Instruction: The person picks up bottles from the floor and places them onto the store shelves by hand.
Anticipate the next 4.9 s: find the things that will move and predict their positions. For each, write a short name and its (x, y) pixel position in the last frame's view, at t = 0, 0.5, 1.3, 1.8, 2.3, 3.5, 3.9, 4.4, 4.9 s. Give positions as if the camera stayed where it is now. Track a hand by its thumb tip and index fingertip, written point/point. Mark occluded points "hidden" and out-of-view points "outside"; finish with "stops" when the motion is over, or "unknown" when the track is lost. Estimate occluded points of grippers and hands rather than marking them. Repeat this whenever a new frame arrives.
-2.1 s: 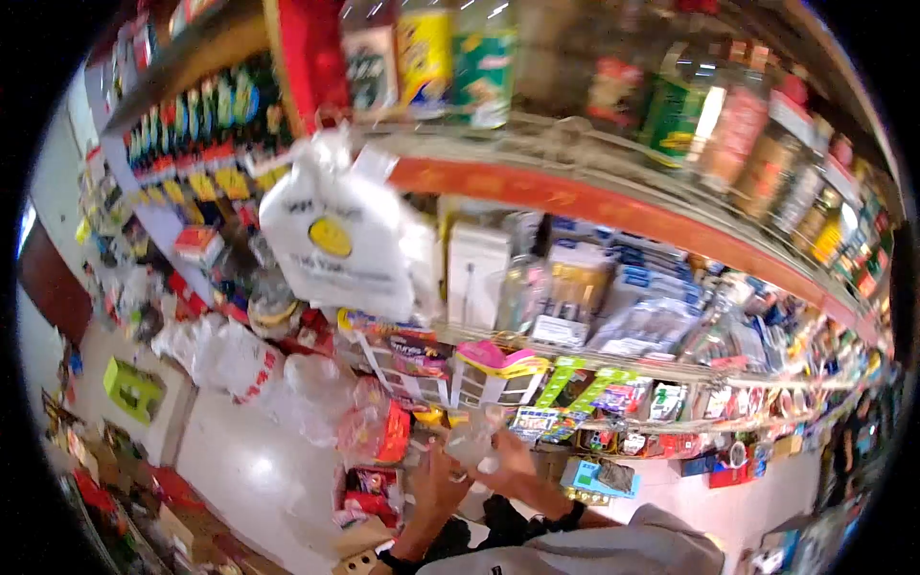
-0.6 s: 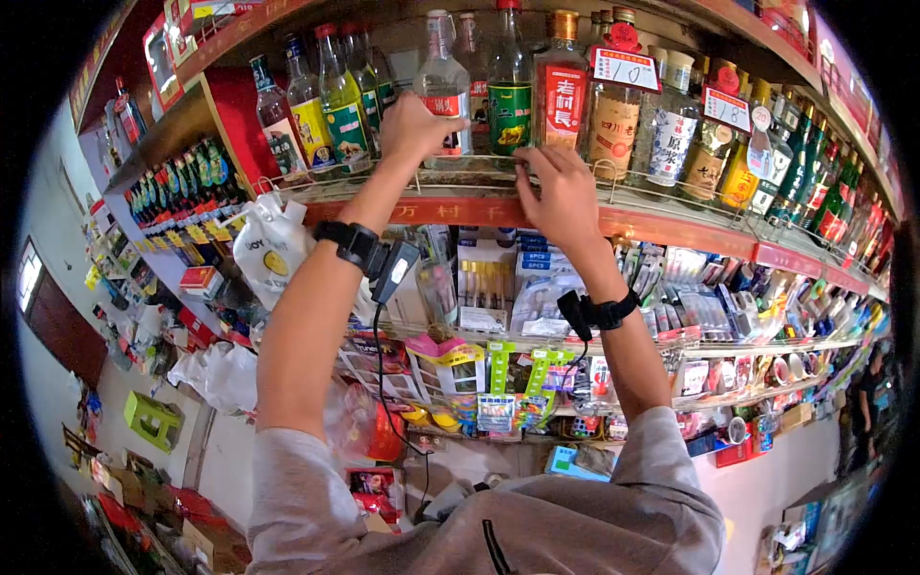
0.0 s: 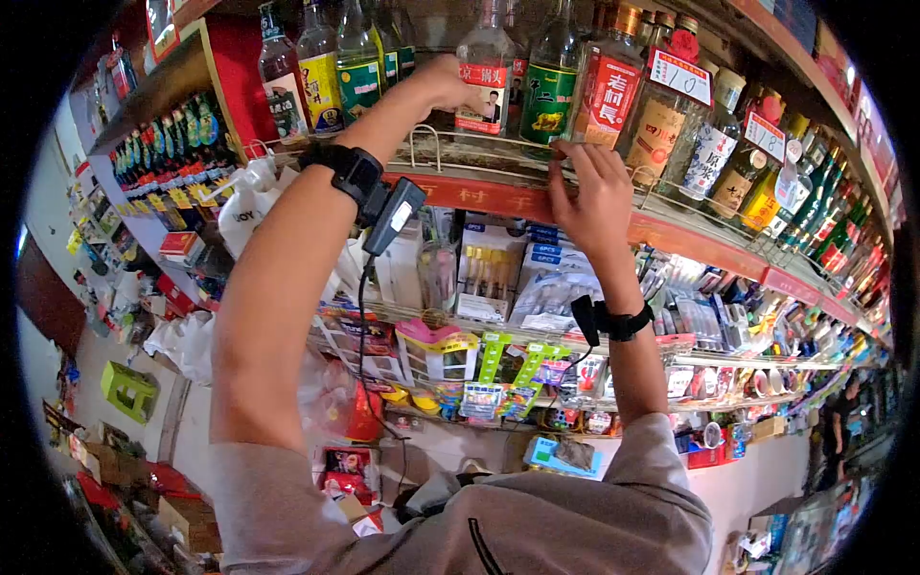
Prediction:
left hand: (493, 113)/(486, 91) (511, 113)/(488, 94) (511, 102)/(507, 88) (518, 110)/(504, 87) (516, 108)/(493, 88) (363, 233)/(370, 207) (393, 489)/(393, 485) (439, 492)/(440, 490) (431, 486)/(433, 484)
right hand: (564, 168)/(566, 146) (560, 168)/(562, 144) (561, 164)/(562, 146) (559, 163)/(563, 146) (559, 165)/(564, 149) (571, 186)/(570, 161) (443, 420)/(441, 411) (417, 439)/(428, 424) (424, 439)/(430, 426)

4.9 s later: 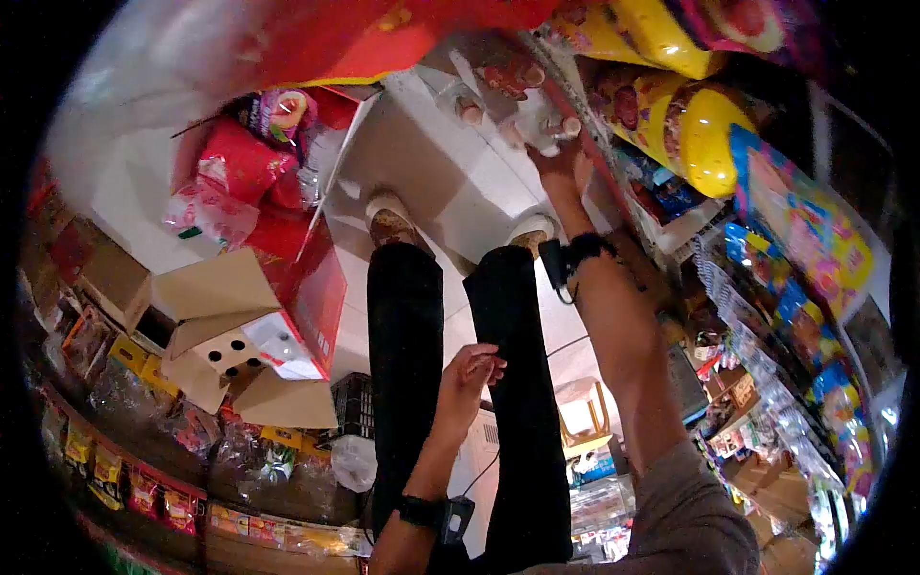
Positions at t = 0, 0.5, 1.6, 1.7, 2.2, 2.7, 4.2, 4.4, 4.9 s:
clear liquor bottle with red label: (539, 124) outside hidden hidden hidden hidden hidden hidden hidden
left hand: (495, 362)/(500, 349) outside unknown
right hand: (527, 147)/(562, 127) outside/(631, 535) unknown

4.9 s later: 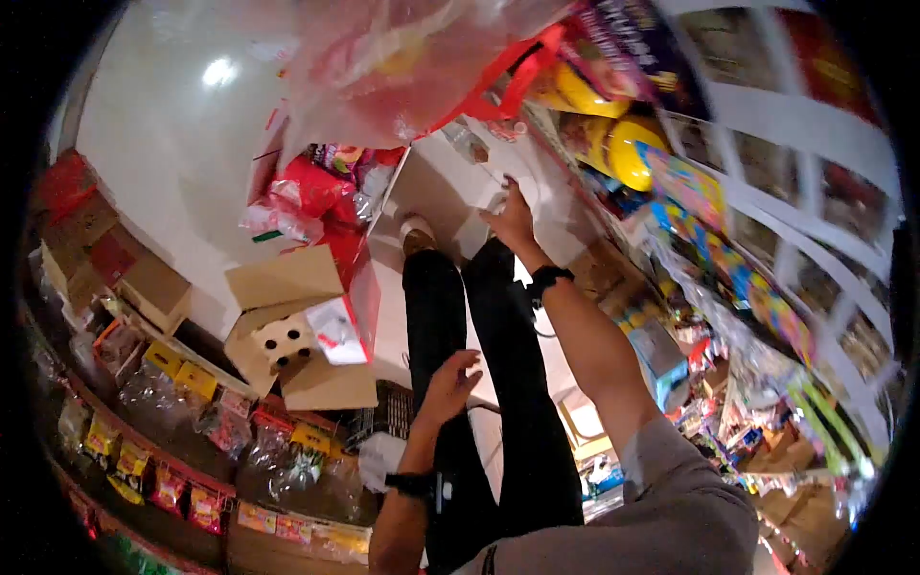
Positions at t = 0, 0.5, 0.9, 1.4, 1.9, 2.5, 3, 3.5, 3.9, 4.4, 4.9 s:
clear liquor bottle with red label: (466, 141) (471, 147) (547, 298) hidden hidden hidden hidden hidden hidden hidden hidden
left hand: (483, 373)/(483, 353) (490, 316)/(491, 300) (508, 364)/(485, 317) unknown
right hand: (483, 210)/(509, 177) (471, 164)/(488, 144) (535, 324)/(565, 282) unknown

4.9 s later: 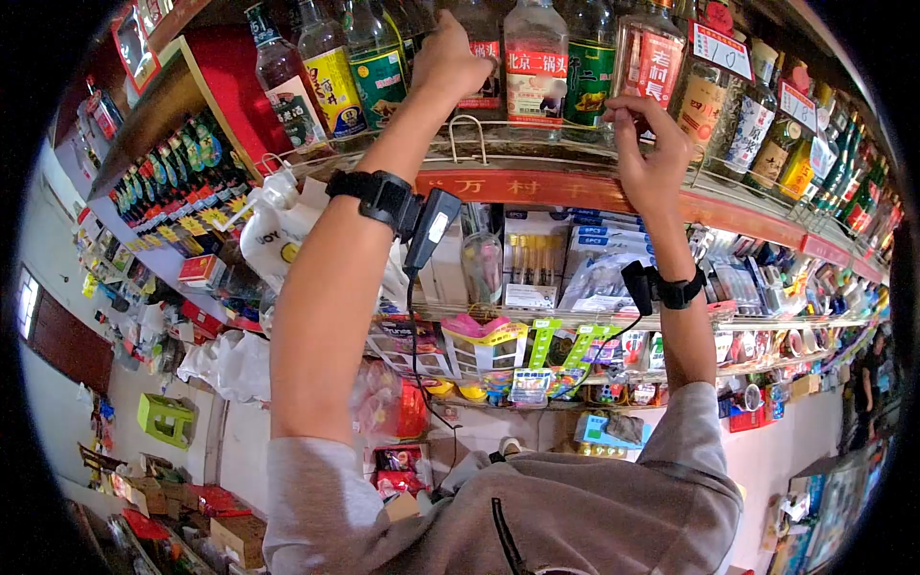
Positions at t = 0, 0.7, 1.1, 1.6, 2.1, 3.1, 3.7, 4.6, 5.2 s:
clear liquor bottle with red label: (477, 55) (476, 52) (454, 118) (454, 118) (454, 118) (454, 118) (454, 118) hidden hidden
clear liquor bottle with black label and red price tag: hidden hidden hidden (420, 410) (461, 415) (434, 448) (414, 277) (464, 35) (460, 45)
left hand: (490, 62)/(439, 17) (497, 62)/(438, 13) (405, 220)/(400, 191) (468, 496)/(464, 486) (484, 481)/(481, 477) (437, 463)/(419, 439) (399, 348)/(354, 281) (464, 67)/(450, 26) (466, 78)/(458, 51)
right hand: (623, 112)/(618, 104) (627, 114)/(619, 106) (613, 161)/(602, 154) (476, 438)/(476, 430) (462, 430)/(466, 411) (449, 458)/(441, 442) (428, 354)/(430, 263) (477, 77)/(509, 42) (491, 89)/(502, 58)

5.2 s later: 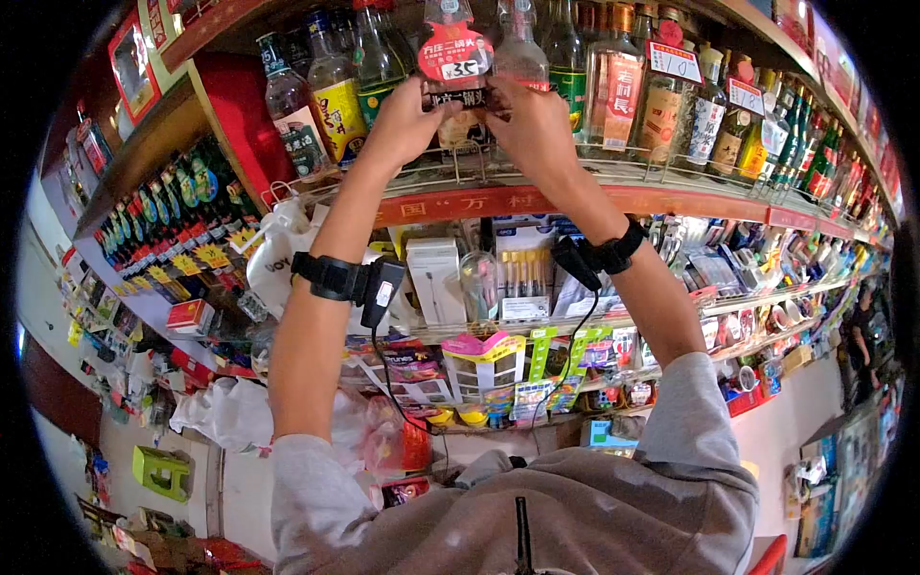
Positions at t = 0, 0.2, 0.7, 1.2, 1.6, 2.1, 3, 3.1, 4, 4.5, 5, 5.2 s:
glass bottle with green label and red cap: (379, 78) (379, 78) (379, 78) (379, 78) (379, 78) (379, 78) (361, 76) (365, 76) (355, 82) (471, 317) (528, 469) (542, 473)
left hand: (464, 107)/(453, 83) (464, 104)/(448, 85) (474, 114)/(442, 85) (433, 207)/(403, 167) (399, 335)/(390, 309) (383, 327)/(382, 313) (389, 183)/(371, 146) (387, 181)/(369, 144) (372, 158)/(335, 119) (476, 343)/(434, 269) (511, 488)/(523, 465) (524, 491)/(533, 474)
right hand: (489, 115)/(497, 88) (494, 131)/(494, 108) (496, 140)/(491, 117) (468, 356)/(459, 335) (421, 434)/(408, 421) (415, 393)/(411, 382) (344, 82)/(382, 20) (351, 81)/(391, 21) (320, 104)/(350, 60) (395, 348)/(437, 265) (526, 473)/(530, 465) (539, 482)/(545, 475)

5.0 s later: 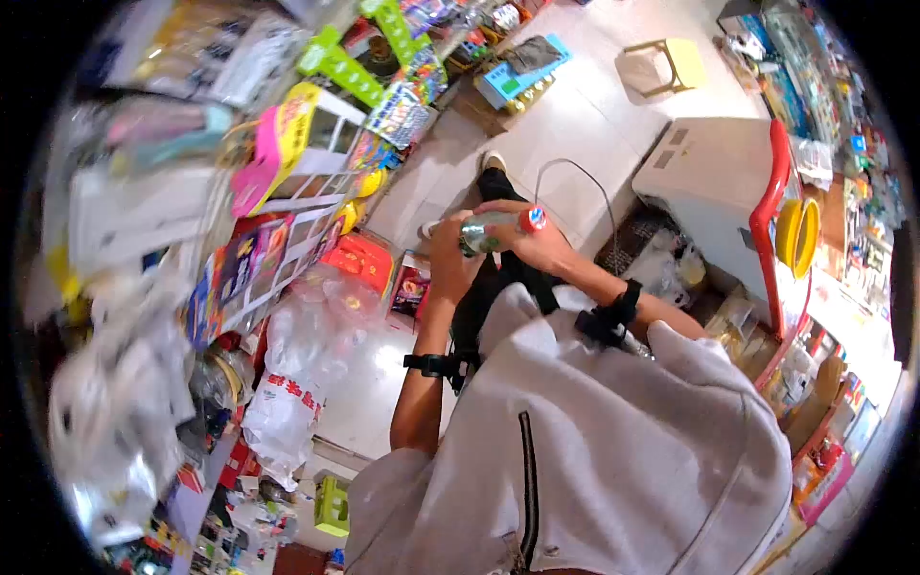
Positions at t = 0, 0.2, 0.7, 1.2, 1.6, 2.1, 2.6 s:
glass bottle with green label and red cap: (493, 231) (500, 197) (480, 144) (464, 120) (458, 114) (459, 104) hidden
left hand: (490, 246)/(474, 213) (497, 215)/(487, 191) (470, 153)/(472, 149) (451, 128)/(454, 127) (450, 126)/(453, 126) (461, 183)/(465, 188) (413, 167)/(400, 150)
right hand: (493, 230)/(485, 212) (506, 202)/(504, 188) (479, 152)/(481, 139) (459, 124)/(461, 118) (451, 125)/(455, 117) (517, 182)/(517, 175) (525, 114)/(517, 107)

